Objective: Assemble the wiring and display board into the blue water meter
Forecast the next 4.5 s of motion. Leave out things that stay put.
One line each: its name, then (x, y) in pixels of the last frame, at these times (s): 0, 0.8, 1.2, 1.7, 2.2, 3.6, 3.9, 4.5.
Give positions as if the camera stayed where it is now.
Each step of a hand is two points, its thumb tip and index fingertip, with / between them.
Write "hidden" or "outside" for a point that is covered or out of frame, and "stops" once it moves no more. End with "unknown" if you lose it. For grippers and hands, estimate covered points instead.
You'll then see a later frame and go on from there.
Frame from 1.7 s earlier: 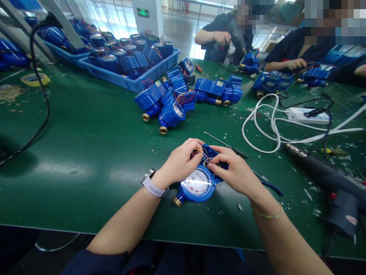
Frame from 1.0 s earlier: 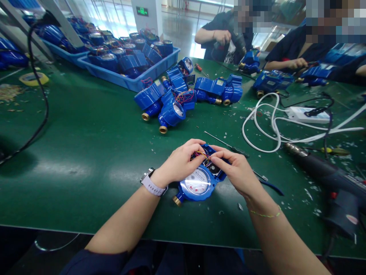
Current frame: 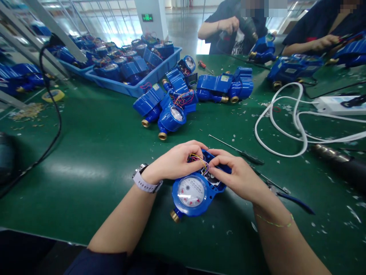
left hand: (205, 163)/(200, 166) (189, 154)/(197, 163) (200, 167)/(200, 162) (198, 162)/(198, 165) (205, 159)/(202, 162) (207, 161)/(203, 165) (205, 160)/(201, 163) (202, 160)/(201, 162)

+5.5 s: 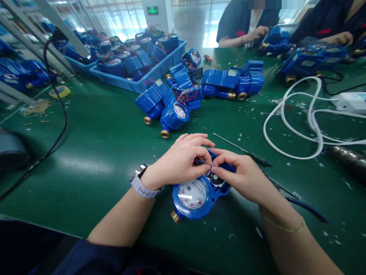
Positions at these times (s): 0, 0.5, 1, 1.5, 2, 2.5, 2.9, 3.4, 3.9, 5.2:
left hand: (208, 165)/(208, 168) (207, 165)/(208, 170) (206, 167)/(207, 170) (196, 168)/(197, 170) (196, 166)/(197, 169) (204, 168)/(209, 167) (210, 170)/(207, 169) (209, 167)/(211, 166) (203, 164)/(203, 168) (198, 160)/(201, 158)
right hand: (212, 167)/(212, 173) (212, 165)/(210, 172) (214, 165)/(213, 173) (214, 166)/(214, 174) (210, 169)/(211, 178) (213, 169)/(208, 172) (213, 169)/(212, 175) (214, 167)/(209, 173) (216, 168)/(213, 175) (210, 170)/(204, 167)

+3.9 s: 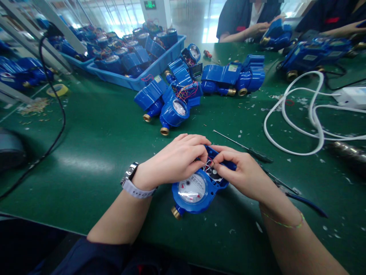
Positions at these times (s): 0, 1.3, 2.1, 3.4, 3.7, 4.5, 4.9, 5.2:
left hand: (204, 161)/(203, 164) (198, 157)/(201, 155) (196, 155)/(199, 157) (202, 158)/(201, 161) (202, 158)/(201, 162) (201, 157)/(199, 161) (199, 157)/(199, 161) (197, 158)/(197, 161)
right hand: (216, 165)/(213, 171) (211, 166)/(204, 163) (212, 169)/(203, 160) (208, 169)/(207, 173) (209, 164)/(206, 172) (209, 164)/(208, 170) stops

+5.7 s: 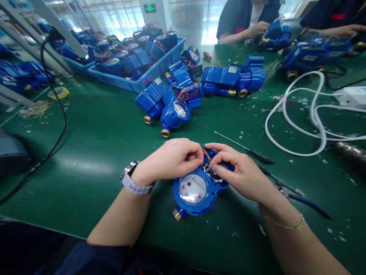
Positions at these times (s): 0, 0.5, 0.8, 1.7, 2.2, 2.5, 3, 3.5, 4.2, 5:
blue water meter with open wiring compartment: (196, 185) (196, 185) (196, 185) (198, 188) (201, 193) (200, 192) (199, 190) stops
left hand: (199, 160)/(199, 164) (200, 159)/(200, 163) (201, 158)/(199, 161) (208, 160)/(205, 164) (211, 165)/(210, 169) (208, 165)/(209, 168) (206, 163)/(209, 166) (206, 164)/(207, 167) (206, 167)/(208, 168) (208, 162)/(207, 168)
right hand: (213, 165)/(212, 172) (214, 165)/(212, 172) (212, 165)/(207, 170) (211, 172)/(208, 177) (212, 173)/(211, 179) (212, 172)/(211, 179) (211, 172)/(211, 177) stops

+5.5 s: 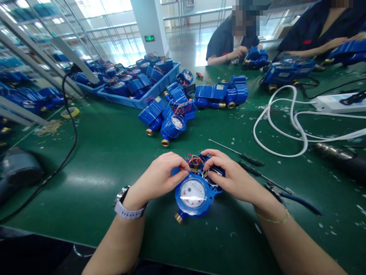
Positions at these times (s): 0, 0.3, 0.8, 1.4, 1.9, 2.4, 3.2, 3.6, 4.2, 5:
blue water meter with open wiring compartment: (196, 189) (197, 191) (199, 193) stops
blue-handled cutting pliers: (287, 199) (287, 199) (287, 199) (287, 199) (287, 199) (287, 199) (287, 199) (287, 199) (287, 199) (276, 200)
left hand: (187, 172)/(187, 175) (189, 178)/(191, 180) (191, 179)/(192, 182) (191, 179)/(191, 183) (191, 180)/(191, 183) (192, 179)/(191, 182) (192, 180)/(192, 182) (193, 179)/(193, 182) (190, 177)/(190, 179) (189, 178)/(190, 180)
right hand: (210, 173)/(206, 174) (212, 174)/(207, 175) (212, 174)/(209, 176) (211, 173)/(209, 177) (211, 172)/(209, 176) (211, 170)/(208, 176) (210, 180)/(206, 181) (210, 179)/(207, 182) (270, 176)/(267, 164) (275, 202)/(276, 189)

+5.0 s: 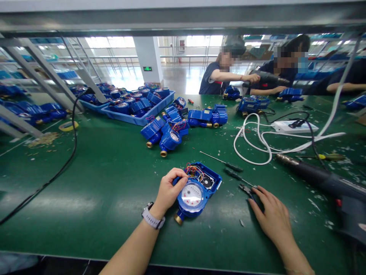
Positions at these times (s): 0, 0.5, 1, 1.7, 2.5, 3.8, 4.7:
blue-handled cutting pliers: (254, 199) (271, 200) (237, 188) (218, 182) (218, 183) (218, 178) (218, 180)
left hand: (186, 178)/(187, 181) (201, 172)/(209, 168) (196, 174)/(197, 177) stops
right hand: (253, 199)/(253, 190) (265, 198)/(265, 193) (236, 191)/(232, 180) (219, 186)/(214, 179) (219, 187)/(215, 182) (218, 181)/(214, 176) (239, 182)/(227, 186)

